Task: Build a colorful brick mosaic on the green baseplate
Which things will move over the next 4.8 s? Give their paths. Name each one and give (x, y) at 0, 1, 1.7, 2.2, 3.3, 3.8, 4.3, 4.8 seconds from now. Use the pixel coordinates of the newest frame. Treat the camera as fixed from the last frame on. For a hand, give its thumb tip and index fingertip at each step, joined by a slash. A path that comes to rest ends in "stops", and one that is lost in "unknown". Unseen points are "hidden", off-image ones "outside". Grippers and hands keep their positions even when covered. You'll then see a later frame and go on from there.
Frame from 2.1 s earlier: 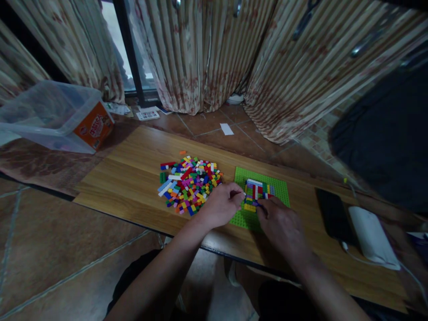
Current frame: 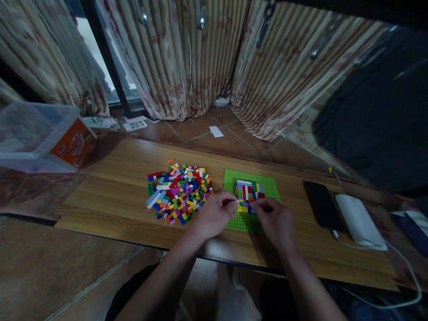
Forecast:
small pale pink brick: (237, 201) (244, 197) (247, 206) (248, 207) (239, 200) (246, 206) stops
left hand: (240, 203)/(240, 208) (247, 197)/(247, 200) (249, 207)/(250, 213) (249, 207)/(250, 212) (239, 202)/(243, 203) (242, 212)/(250, 209) (244, 217)/(255, 221) (244, 216)/(253, 217)
right hand: (253, 202)/(253, 206) (266, 206)/(264, 205) (251, 210)/(252, 209) (254, 212)/(249, 212) (260, 203)/(257, 202) (250, 208)/(247, 206) (253, 209)/(248, 206) (252, 213)/(247, 208)

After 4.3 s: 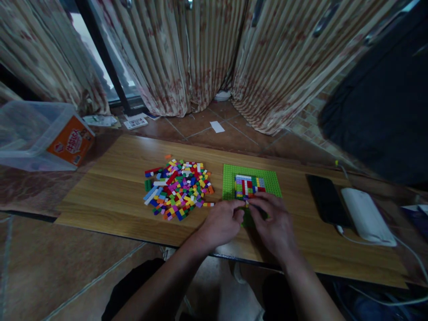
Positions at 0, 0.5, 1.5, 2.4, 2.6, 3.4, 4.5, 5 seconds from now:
left hand: (242, 213)/(253, 217) (241, 212)/(252, 213) (191, 199)/(194, 199) (242, 207)/(247, 210) (245, 205)/(249, 208) (246, 205)/(250, 207) (243, 205)/(247, 197) (239, 206)/(248, 193)
right hand: (251, 205)/(246, 202) (250, 209)/(245, 204) (255, 200)/(251, 196) (264, 196)/(258, 194) (266, 196)/(259, 194) (268, 197)/(260, 194) (252, 199)/(250, 200) (265, 192)/(261, 195)

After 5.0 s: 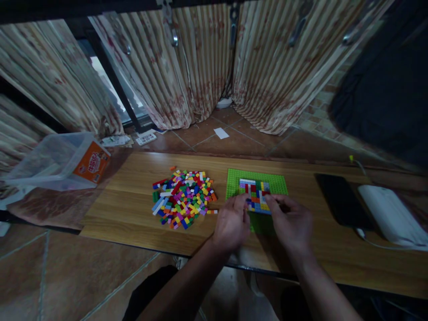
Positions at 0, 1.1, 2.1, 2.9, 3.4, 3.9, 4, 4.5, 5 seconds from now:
small white brick: hidden (189, 184) (235, 205) (232, 198) (191, 179) (191, 182) (191, 184) (187, 193) hidden
small green brick: hidden hidden (236, 197) (221, 203) (212, 206) hidden hidden hidden hidden
left hand: (243, 212)/(251, 198) (187, 188)/(187, 182) (239, 199)/(239, 205) (239, 199)/(236, 202) (196, 180)/(193, 172) (200, 186)/(193, 181) (200, 186)/(194, 181) (188, 187)/(192, 186) (187, 191)/(193, 186)
right hand: (267, 196)/(265, 199) (243, 203)/(243, 199) (237, 200)/(236, 196) (234, 198)/(235, 206) (218, 203)/(218, 201) (204, 193)/(203, 187) (203, 194)/(202, 185) (223, 189)/(220, 188) (216, 198)/(212, 193)

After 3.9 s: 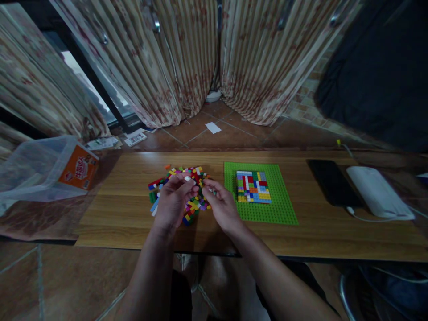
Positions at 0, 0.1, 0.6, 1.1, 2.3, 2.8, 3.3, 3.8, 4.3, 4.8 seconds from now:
small white brick: (188, 179) (189, 181) (185, 190) hidden hidden hidden hidden hidden hidden hidden
small orange brick: (212, 191) (212, 191) (212, 191) (212, 190) hidden hidden (208, 184) (240, 200) (245, 199) hidden
left hand: (197, 182)/(190, 177) (198, 182)/(191, 178) (185, 184)/(189, 183) (184, 189)/(190, 183) (195, 191)/(200, 191) (186, 193)/(195, 189) (207, 191)/(211, 185) (239, 202)/(245, 198) (243, 201)/(248, 196) (244, 202)/(246, 183)
right hand: (202, 188)/(201, 183) (202, 190)/(199, 181) (221, 183)/(218, 182) (215, 192)/(210, 188) (215, 188)/(209, 188) (211, 191)/(209, 192) (207, 186)/(206, 187) (259, 168)/(257, 175) (261, 169)/(260, 176) (254, 174)/(252, 176)

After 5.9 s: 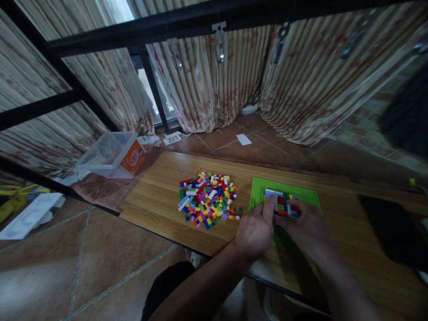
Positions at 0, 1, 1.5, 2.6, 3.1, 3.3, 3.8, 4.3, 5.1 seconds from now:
long red brick: hidden hidden hidden hidden (245, 195) (243, 202) (245, 209) (236, 212) (239, 207)
white rectangular brick: hidden hidden hidden hidden hidden hidden hidden (234, 193) (247, 199)
left hand: (273, 223)/(274, 199) (219, 190)/(220, 190) (227, 193)/(229, 188) (229, 181)/(230, 174) (250, 187)/(242, 183) (252, 190)/(245, 189) (255, 201)/(252, 204) (240, 189)/(236, 191) (251, 196)/(246, 195)
right hand: (275, 213)/(285, 205) (290, 203)/(290, 201) (288, 203)/(289, 203) (289, 205)/(289, 205) (249, 202)/(248, 197) (248, 196)/(246, 196) (250, 200)/(249, 197) (244, 207)/(239, 204) (247, 199)/(247, 199)

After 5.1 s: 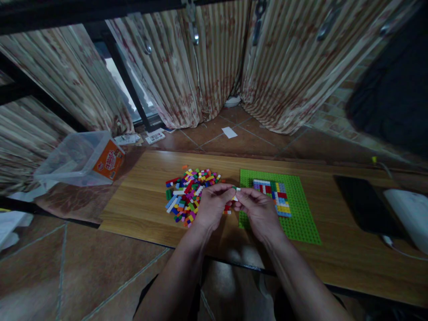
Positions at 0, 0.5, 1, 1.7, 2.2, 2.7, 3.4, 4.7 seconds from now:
white rectangular brick: (237, 193) (244, 192) (229, 197) (227, 194) stops
left hand: (240, 190)/(235, 189) (218, 187)/(221, 187) (207, 192)/(215, 186) (239, 199)/(241, 190) (251, 209)/(257, 196) (255, 206)/(264, 191) (255, 207)/(260, 189) (193, 182)/(199, 177)
right hand: (236, 193)/(237, 193) (244, 190)/(244, 186) (232, 200)/(225, 191) (266, 189)/(261, 186) (287, 183)/(288, 181) (277, 186)/(273, 185) (262, 202)/(262, 199) (266, 196)/(266, 200)

